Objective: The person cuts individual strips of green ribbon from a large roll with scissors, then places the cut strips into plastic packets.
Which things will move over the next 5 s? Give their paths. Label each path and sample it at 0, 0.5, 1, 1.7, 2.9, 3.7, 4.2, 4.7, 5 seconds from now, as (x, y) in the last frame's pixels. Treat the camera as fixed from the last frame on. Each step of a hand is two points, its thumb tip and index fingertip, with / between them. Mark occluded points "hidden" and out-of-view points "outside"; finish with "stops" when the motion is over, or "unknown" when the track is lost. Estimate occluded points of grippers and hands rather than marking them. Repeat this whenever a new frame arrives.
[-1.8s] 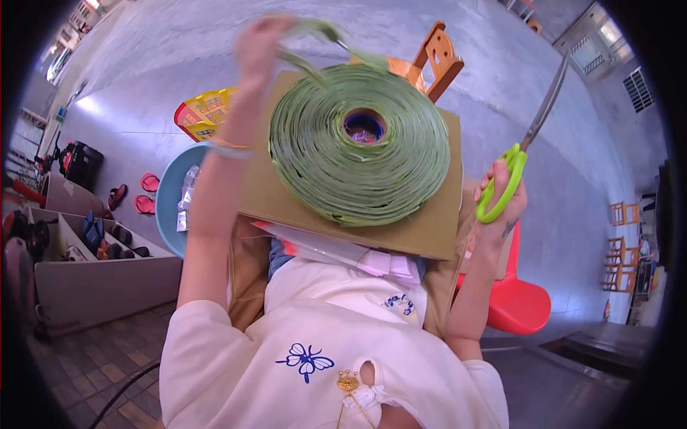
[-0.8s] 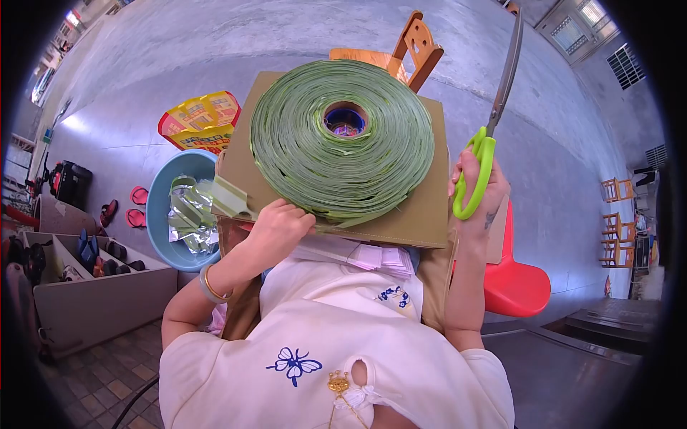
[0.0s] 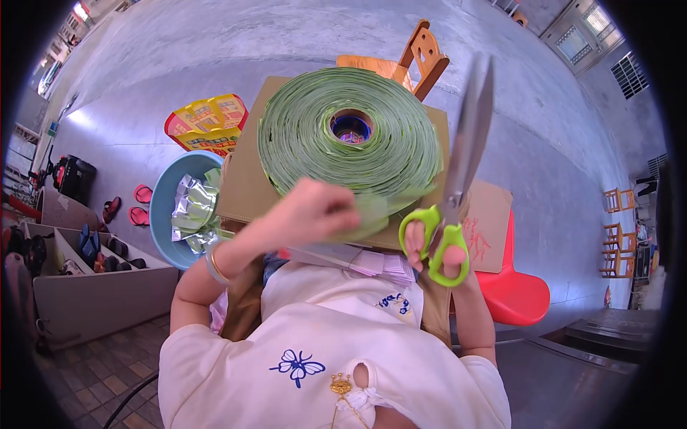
green-handled scissors: (451, 206) (388, 220) (381, 214) (356, 143) (370, 142) (384, 200) (382, 199) (383, 200) (389, 191)
green ribbon strip: (349, 218) (316, 179) (316, 186) (295, 175) (296, 161) (281, 166) stops
left hand: (354, 222)/(342, 218) (328, 155)/(329, 159) (330, 168)/(332, 170) (313, 154)/(313, 159) (316, 145)/(312, 157) (302, 145)/(300, 155) stops
right hand: (458, 254)/(414, 241) (413, 242)/(382, 259) (394, 238)/(382, 260) (369, 159)/(377, 150) (388, 168)/(399, 158) (399, 242)/(380, 246) (392, 222)/(379, 245) (377, 246)/(383, 246) (378, 235)/(385, 235)

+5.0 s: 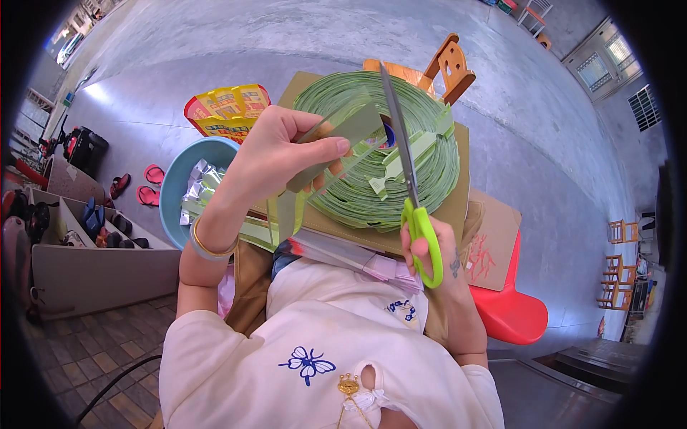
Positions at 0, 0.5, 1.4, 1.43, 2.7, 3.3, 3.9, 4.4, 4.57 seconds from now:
green-handled scissors: (413, 198) (420, 187) (397, 200) (397, 200) (388, 149) stops
green ribbon strip: (320, 163) (315, 161) (313, 162) (313, 162) (373, 106) (358, 126) (430, 77) (490, 109) (510, 141)
left hand: (346, 146)/(341, 155) (339, 144)/(334, 156) (337, 146)/(333, 154) (337, 147)/(333, 154) (351, 155)/(358, 144) (390, 86)/(385, 70) (278, 185)/(304, 175) (355, 196)/(371, 158) (388, 204)/(395, 201)
right hand: (400, 240)/(406, 241) (435, 226)/(401, 217) (412, 242)/(392, 247) (410, 238)/(392, 247) (427, 60)/(426, 63) (368, 88)/(348, 70) (508, 37)/(489, 24) (560, 71)/(551, 54) (605, 110)/(599, 92)

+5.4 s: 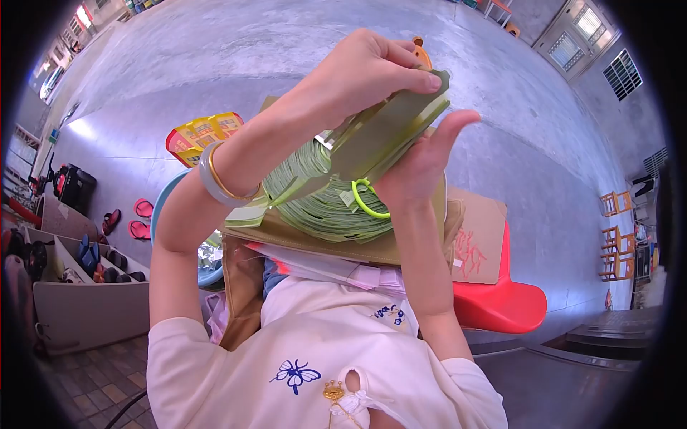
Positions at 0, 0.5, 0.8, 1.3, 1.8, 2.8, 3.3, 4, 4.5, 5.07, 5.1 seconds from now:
green ribbon strip: (386, 131) (425, 147) (425, 137) (387, 151) (440, 167) (352, 224) (350, 241) (351, 239) (350, 233) (343, 192) (343, 194)
left hand: (435, 82)/(425, 84) (297, 207)/(309, 206) (357, 194)/(361, 177) (414, 86)/(407, 95) (330, 243)/(343, 241) (358, 180)/(360, 176) (335, 194)/(353, 178) (337, 204)/(351, 180) (330, 188)/(348, 172) (343, 176)/(350, 165) (347, 180)/(353, 166)
right hand: (458, 104)/(394, 70) (503, 113)/(500, 110) (452, 103)/(428, 96) (436, 102)/(364, 103) (502, 116)/(500, 109) (357, 197)/(320, 197) (341, 232)/(318, 256) (333, 220)/(319, 244) (330, 225)/(319, 238) (357, 207)/(362, 192) (355, 208)/(361, 192)

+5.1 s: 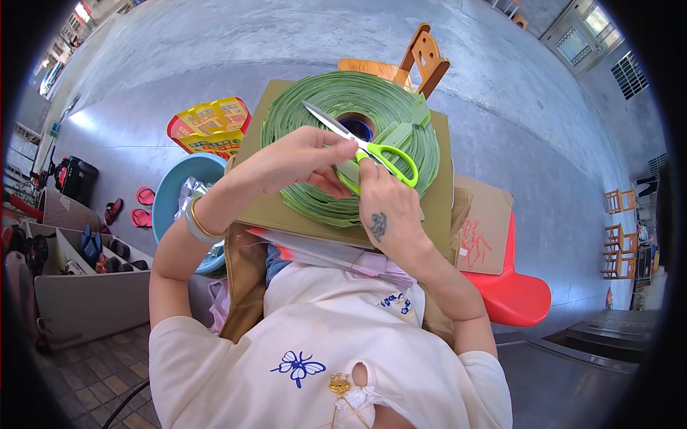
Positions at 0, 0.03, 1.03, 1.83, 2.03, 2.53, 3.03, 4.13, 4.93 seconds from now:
green ribbon strip: (350, 175) (350, 178) (403, 165) (405, 157) (418, 148) (421, 150) (412, 150) (452, 160) (394, 159)
clear plastic packet with pink header: hidden hidden hidden hidden hidden hidden hidden (314, 265) (367, 159)
left hand: (350, 159)/(357, 148) (354, 163)/(361, 148) (340, 201)/(370, 192) (363, 181)/(366, 184) (365, 177)/(365, 171) (374, 180)/(373, 188) (371, 213)/(375, 195) (334, 282)/(317, 279) (358, 147)/(355, 115)
right hand: (364, 191)/(369, 176) (362, 192)/(368, 176) (413, 151)/(389, 146) (417, 142)/(387, 133) (415, 140)/(392, 129) (412, 146)/(392, 135) (400, 155)/(379, 146) (454, 164)/(431, 183) (395, 159)/(374, 163)

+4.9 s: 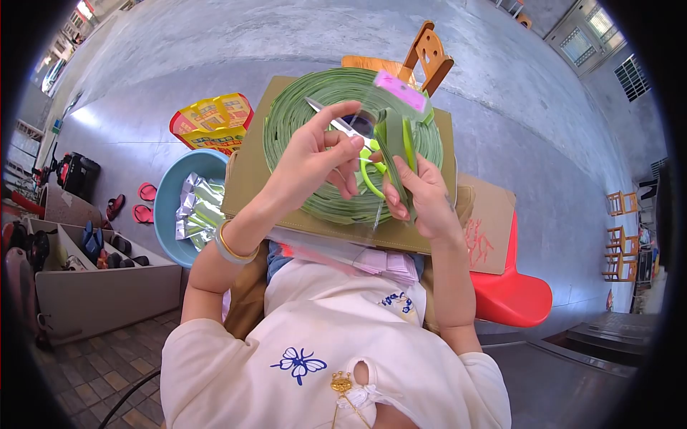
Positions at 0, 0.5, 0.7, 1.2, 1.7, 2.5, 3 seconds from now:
green ribbon strip: (397, 156) (465, 154) (462, 151) (390, 168) (391, 166) (354, 192) (365, 188)
clear plastic packet with pink header: (370, 156) (430, 160) (416, 148) (339, 116) (346, 134) (324, 117) (317, 113)
left hand: (361, 143)/(358, 112) (339, 161)/(388, 181) (333, 178)/(369, 149) (310, 148)/(320, 123) (317, 164)/(325, 138) (319, 147)/(318, 123) (332, 166)/(351, 128)
right hand: (398, 156)/(377, 160) (461, 159)/(438, 142) (459, 154)/(432, 136) (394, 163)/(363, 164) (390, 161)/(368, 162) (357, 195)/(348, 213) (365, 181)/(347, 194)

